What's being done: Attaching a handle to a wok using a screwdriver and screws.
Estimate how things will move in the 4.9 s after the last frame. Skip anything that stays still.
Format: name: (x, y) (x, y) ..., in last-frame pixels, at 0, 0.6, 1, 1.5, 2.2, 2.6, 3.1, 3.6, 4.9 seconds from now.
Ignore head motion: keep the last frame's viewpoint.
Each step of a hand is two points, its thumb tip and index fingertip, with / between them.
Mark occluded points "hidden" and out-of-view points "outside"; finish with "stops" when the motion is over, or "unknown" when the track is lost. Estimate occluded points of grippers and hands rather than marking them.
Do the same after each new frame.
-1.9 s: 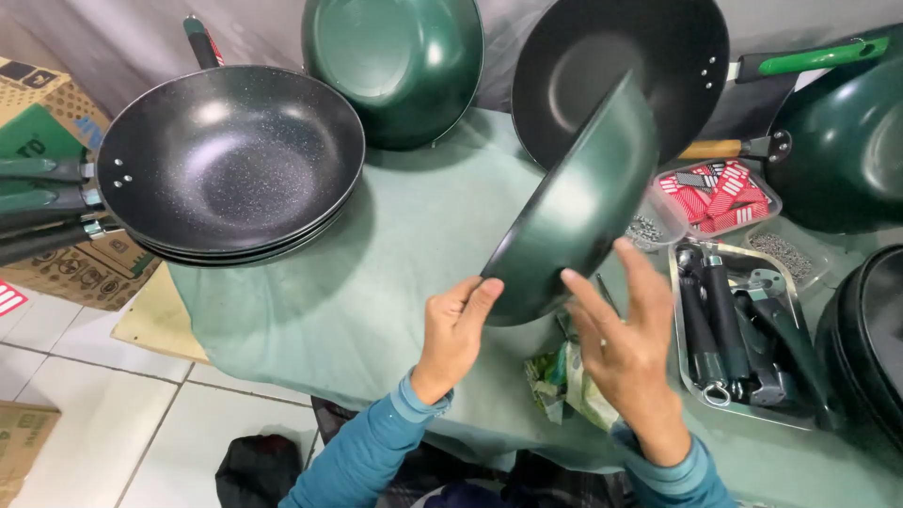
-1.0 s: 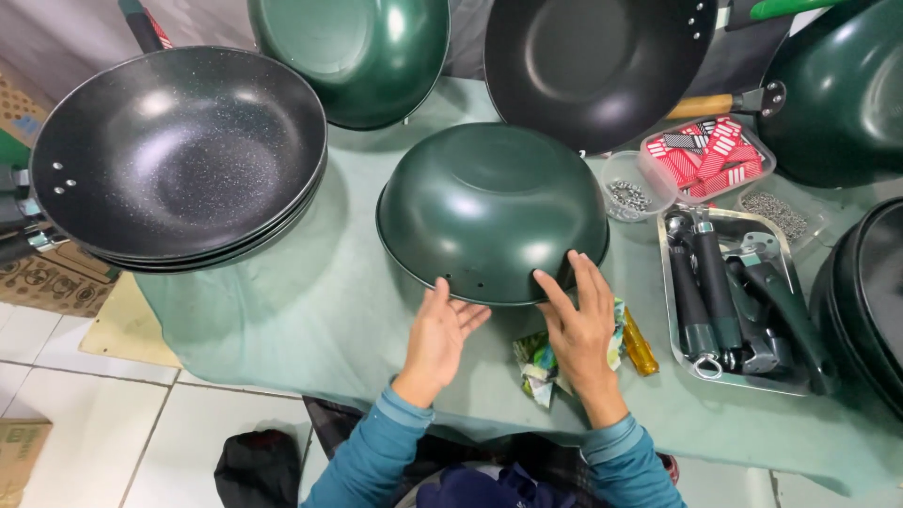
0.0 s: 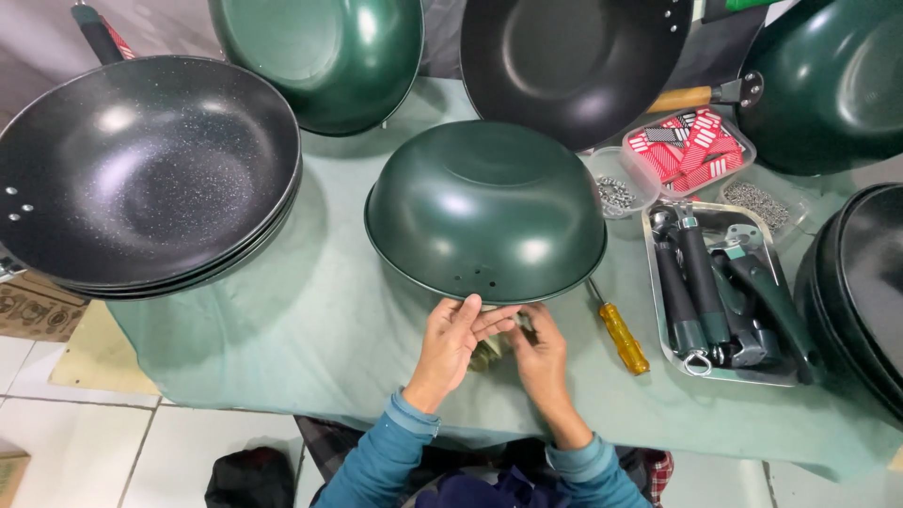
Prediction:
black handle with metal bracket: (776, 308) (776, 308) (776, 308) (776, 308) (772, 303) (770, 304) (761, 299) (785, 286) (617, 307)
green patterned cloth: (494, 343) (513, 350) stops
left hand: (474, 298)/(477, 316) (468, 299)/(456, 323) (466, 301)/(455, 319) (472, 301)/(463, 320) (470, 302)/(458, 323) (471, 303)/(459, 324) (470, 301)/(459, 322) (467, 305)/(457, 319) (482, 301)/(501, 294)
right hand: (509, 324)/(507, 308) (668, 337)/(678, 319) (712, 331)/(717, 320) (688, 330)/(683, 321) (728, 318)/(749, 296) (719, 317)/(728, 312) (747, 308)/(765, 276) (783, 302)/(807, 273) (604, 319)/(616, 304)

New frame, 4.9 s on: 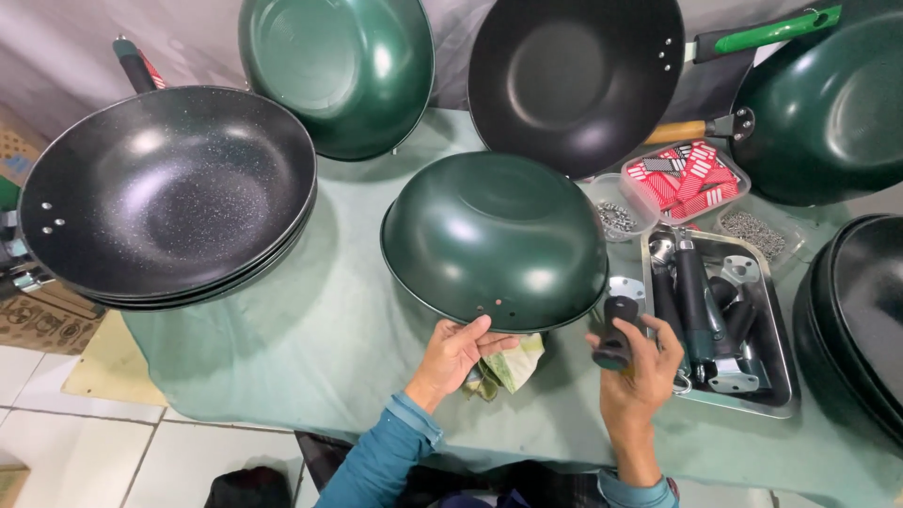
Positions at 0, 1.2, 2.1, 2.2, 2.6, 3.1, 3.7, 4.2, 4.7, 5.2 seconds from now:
dark green wok: (494, 241) (494, 244) (494, 245) (494, 245) (493, 243) (486, 239) (476, 234) stops
black handle with metal bracket: (618, 327) (506, 418) (505, 420) (507, 420) (508, 419) (492, 410) (482, 396) (485, 385) (484, 392) (479, 400)
left hand: (486, 320)/(506, 314) (503, 309)/(517, 327) (499, 312)/(518, 316) (499, 312)/(518, 323) (498, 311)/(516, 330) (488, 308)/(489, 337) (484, 311)/(484, 327) (485, 307)/(488, 335) (484, 306)/(494, 329) (481, 306)/(483, 318)
right hand: (606, 340)/(617, 325) (478, 430)/(496, 418) (480, 439)/(495, 421) (484, 438)/(497, 422) (482, 438)/(495, 420) (604, 349)/(589, 340) (626, 206)/(615, 203) (597, 205)/(603, 209) (600, 205)/(597, 210) (613, 220)/(610, 208)

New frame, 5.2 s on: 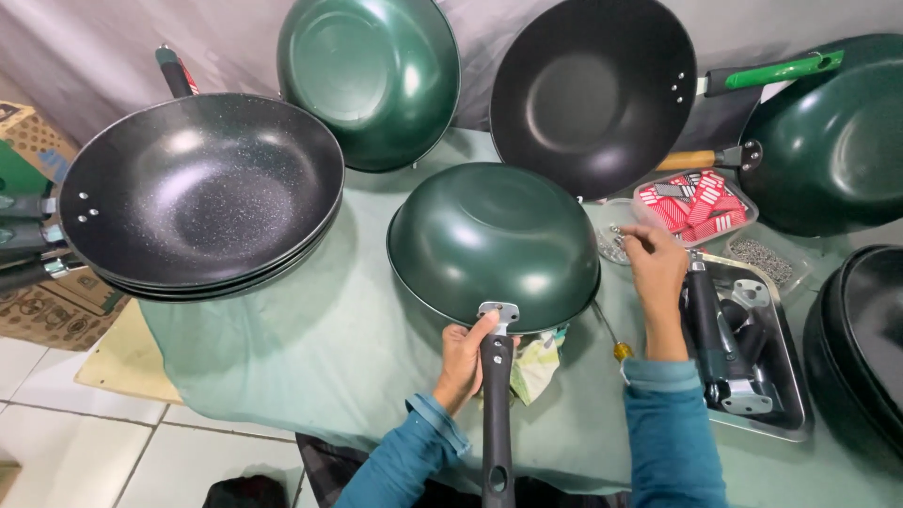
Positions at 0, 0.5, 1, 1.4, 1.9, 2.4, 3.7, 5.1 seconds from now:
dark green wok: (494, 248) (498, 233) (501, 230) (502, 229) (502, 231) (499, 238) (498, 244) (500, 245)
black handle with metal bracket: (497, 409) (509, 389) (510, 379) (513, 380) (512, 387) (504, 398) (500, 397) (507, 404)
left hand: (497, 318)/(499, 330) (504, 295)/(507, 303) (511, 287)/(508, 295) (507, 282)/(502, 279) (515, 289)/(505, 315) (503, 306)/(500, 318) (504, 313)/(502, 327) (500, 314)/(491, 339)
right hand: (627, 241)/(624, 229) (559, 339)/(555, 327) (535, 287)/(533, 280) (551, 283)/(547, 277) (569, 290)/(565, 286) (613, 292)/(605, 283) (620, 211)/(624, 214) (513, 309)/(504, 303)

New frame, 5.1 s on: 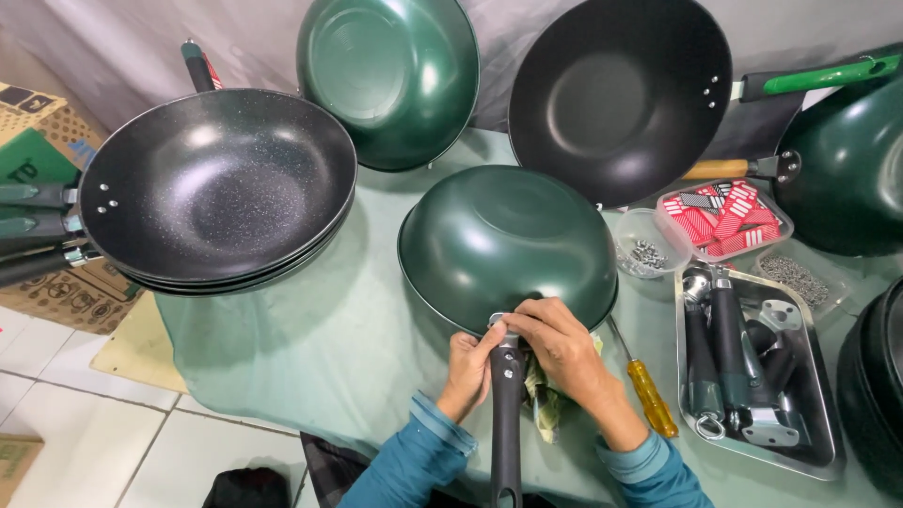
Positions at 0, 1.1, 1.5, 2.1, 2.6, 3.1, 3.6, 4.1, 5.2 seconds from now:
dark green wok: (508, 254) (508, 252) (505, 251) (504, 250) (503, 248) (502, 249) (495, 240) (492, 220) (499, 252)
black handle with metal bracket: (506, 419) (503, 419) (501, 418) (500, 420) (499, 418) (495, 418) (470, 406) (447, 362) (495, 420)
green patterned cloth: (553, 395) (553, 395) (553, 395) (553, 395) (553, 395) (553, 395) (550, 370) (593, 347) (598, 362)
left hand: (504, 325)/(494, 350) (501, 326)/(492, 354) (503, 323)/(493, 355) (498, 328)/(492, 353) (498, 324)/(489, 355) (502, 319)/(493, 353) (479, 302)/(476, 329) (470, 260)/(458, 292) (492, 323)/(490, 341)
right hand: (515, 323)/(505, 317) (510, 323)/(521, 319) (536, 324)/(521, 329) (508, 323)/(516, 317) (533, 329)/(519, 335) (542, 324)/(521, 330) (521, 372)/(511, 369) (534, 341)/(528, 334) (519, 325)/(507, 321)

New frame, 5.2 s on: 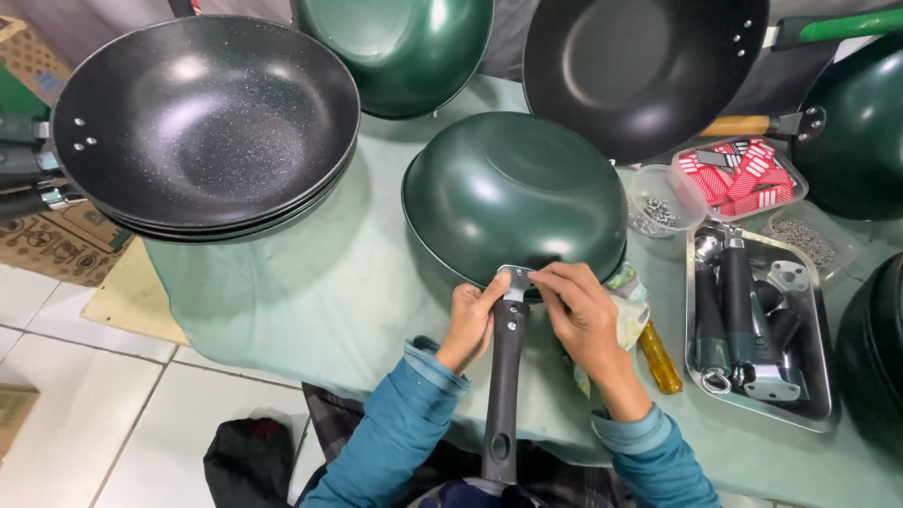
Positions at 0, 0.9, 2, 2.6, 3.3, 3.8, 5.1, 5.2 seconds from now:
left hand: (503, 279)/(502, 297) (504, 281)/(506, 297) (516, 273)/(509, 302) (498, 284)/(491, 312) (510, 277)/(508, 303) (510, 274)/(518, 311) (514, 274)/(515, 283) (516, 273)/(517, 281)
right hand: (542, 278)/(530, 273) (529, 272)/(519, 266) (569, 277)/(529, 272) (558, 283)/(524, 274) (677, 192)/(674, 187) (651, 198)/(651, 197) (542, 298)/(545, 297) (535, 292)/(539, 291)

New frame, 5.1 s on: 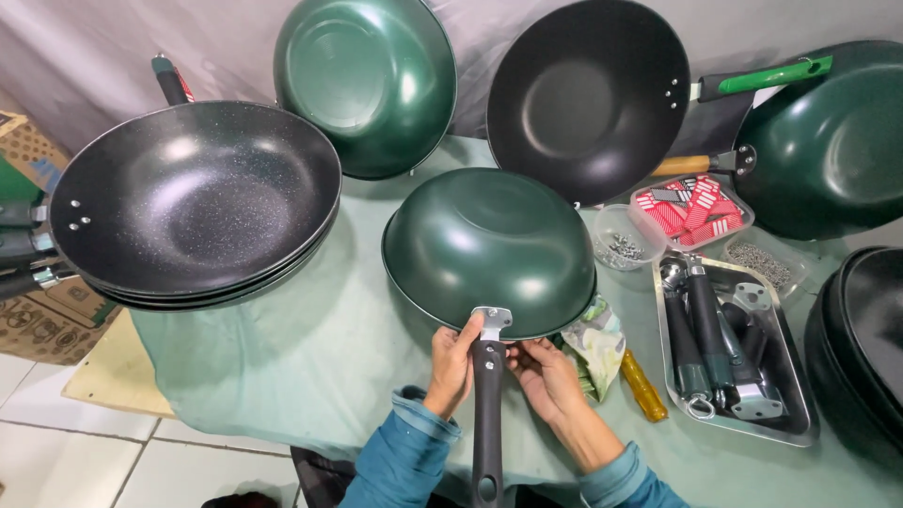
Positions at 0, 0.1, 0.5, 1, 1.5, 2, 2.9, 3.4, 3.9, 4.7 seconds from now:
left hand: (487, 318)/(490, 327) (489, 317)/(491, 325) (496, 323)/(492, 321) (503, 328)/(499, 317) (507, 323)/(501, 315) (497, 324)/(492, 316) (504, 322)/(499, 312) (503, 325)/(501, 317) (489, 331)/(490, 326) (477, 308)/(463, 351)
right hand: (519, 339)/(522, 338) (512, 334)/(516, 332) (500, 329)/(506, 316) (504, 330)/(507, 315) (505, 331)/(505, 314) (511, 333)/(506, 313) (515, 331)/(510, 312) (516, 312)/(508, 320) (535, 351)/(532, 346) (505, 330)/(509, 317)

